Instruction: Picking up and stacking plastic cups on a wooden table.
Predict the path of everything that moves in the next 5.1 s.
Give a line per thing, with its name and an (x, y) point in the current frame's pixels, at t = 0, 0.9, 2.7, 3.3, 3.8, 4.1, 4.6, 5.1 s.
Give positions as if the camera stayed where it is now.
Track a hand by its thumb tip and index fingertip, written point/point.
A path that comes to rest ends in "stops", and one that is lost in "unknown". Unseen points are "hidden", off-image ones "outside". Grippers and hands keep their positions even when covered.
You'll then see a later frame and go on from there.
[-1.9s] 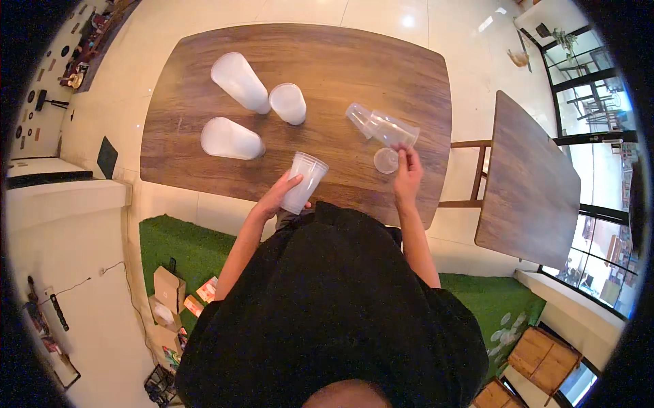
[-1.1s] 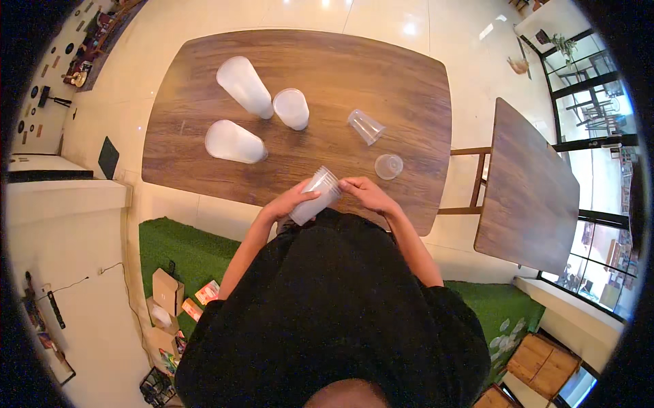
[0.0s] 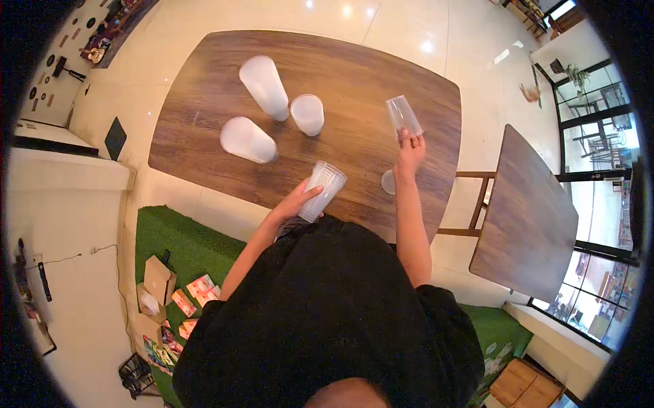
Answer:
short stack of plastic cups: (321, 191) (328, 196) (308, 156) stops
clear plastic cup: (404, 117) (337, 182) hidden hidden hidden hidden hidden hidden
short clear plastic cup: (388, 182) (388, 182) (390, 164) (406, 162) (426, 175) (425, 170) (391, 189) (391, 176)
medium stack of plastic cups: (308, 114) (308, 114) (308, 114) (308, 114) (330, 106) (358, 140) (357, 188) (341, 184)
left hand: (321, 186)/(323, 183) (329, 192)/(330, 184) (318, 169)/(299, 147) (318, 150)/(289, 115) (337, 120)/(315, 85) (369, 147)/(354, 117) (361, 180)/(348, 170) (341, 167)/(347, 170)
right hand: (405, 131)/(409, 127) (351, 180)/(341, 182) (403, 170)/(391, 156) (414, 174)/(404, 157) (428, 187)/(422, 169) (432, 191)/(427, 175) (395, 194)/(386, 187) (393, 180)/(396, 167)

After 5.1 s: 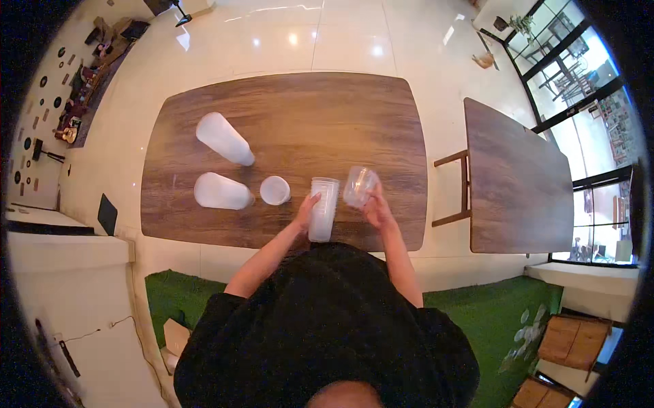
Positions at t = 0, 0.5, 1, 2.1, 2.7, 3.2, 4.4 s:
short clear plastic cup: (360, 188) (354, 168) (338, 193) hidden hidden hidden hidden
medium stack of plastic cups: (323, 209) (321, 214) (322, 215) (274, 144) (268, 136) stops
left hand: (317, 193)/(325, 195) (319, 197)/(330, 196) (325, 207)/(328, 194) (274, 140)/(271, 133) (285, 134)/(254, 132) (287, 135)/(260, 131) (281, 145)/(255, 134)
right hand: (368, 190)/(368, 177) (358, 173)/(369, 157) (361, 175)/(348, 166) (360, 233)/(370, 216) (356, 239)/(368, 220) (354, 241)/(365, 219) unknown

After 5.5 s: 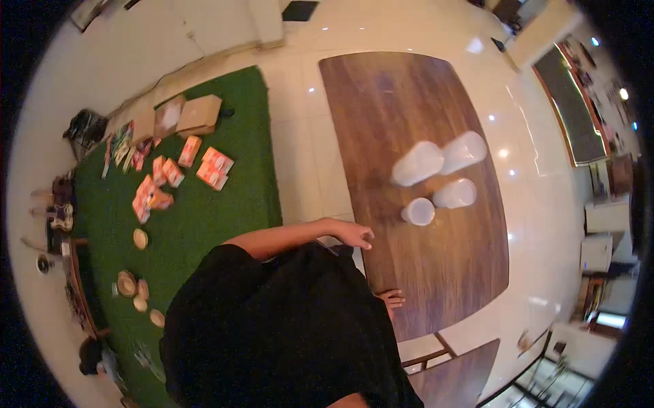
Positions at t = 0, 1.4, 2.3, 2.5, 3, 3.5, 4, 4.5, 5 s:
tall clear plastic cup: hidden (215, 326) (215, 326) (217, 329) (216, 325) (216, 324) (231, 321) (279, 311) (224, 250)
tall clear plastic cup: hidden (184, 325) (184, 325) (184, 325) (184, 323) (204, 253) (292, 238) (240, 264) (298, 179)
left hand: (371, 247)/(375, 235) (303, 309)/(304, 310) (236, 313)/(240, 322) (232, 314)/(235, 320) (228, 307)/(234, 312) (226, 306)/(231, 311) (245, 307)/(248, 310) (294, 297)/(289, 311) (234, 259)/(237, 256)
right hand: (378, 289)/(399, 288) (298, 201)/(304, 199) (251, 252)/(251, 251) (230, 279)/(229, 279) (187, 321)/(174, 321) (208, 249)/(206, 240) (288, 227)/(298, 236) (243, 258)/(236, 249) (292, 176)/(297, 176)

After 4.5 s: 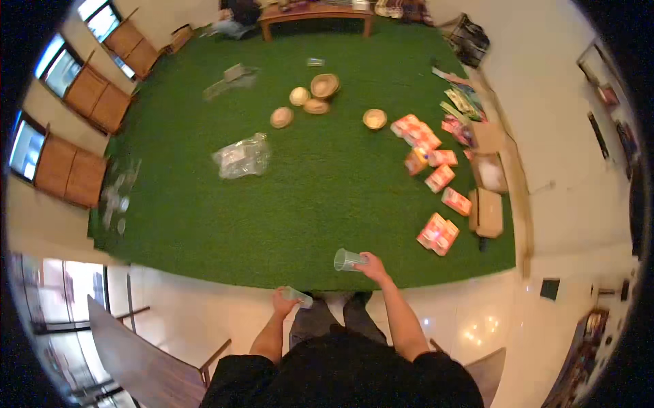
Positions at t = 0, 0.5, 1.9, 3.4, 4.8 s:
tall clear plastic cup: (297, 298) (378, 271) (423, 254) (459, 373) outside
tall clear plastic cup: (349, 261) (414, 322) (411, 311) (431, 343) outside
left hand: (302, 299)/(286, 288) (359, 261)/(358, 257) (401, 210)/(428, 226) (451, 340)/(476, 314) outside
right hand: (355, 265)/(363, 254) (418, 316)/(415, 316) (417, 328)/(411, 307) (429, 366)/(422, 341) outside

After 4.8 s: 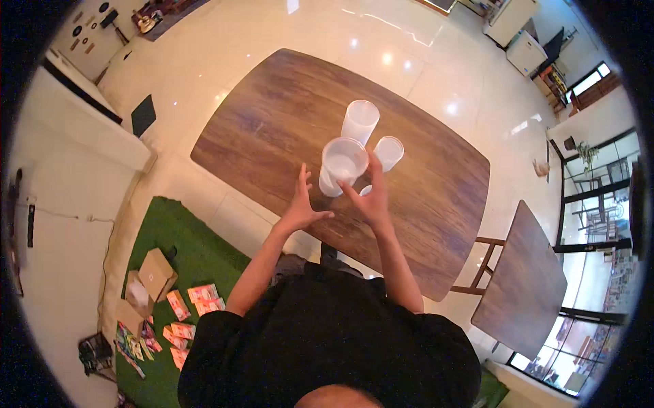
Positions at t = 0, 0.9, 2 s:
tall stack of plastic cups: (332, 180) (334, 174) (270, 182)
left hand: (334, 215)/(303, 164) (338, 194)/(334, 161) (291, 204)/(288, 187)
right hand: (340, 183)/(368, 149) (327, 175)/(336, 148) (328, 177)/(338, 162)

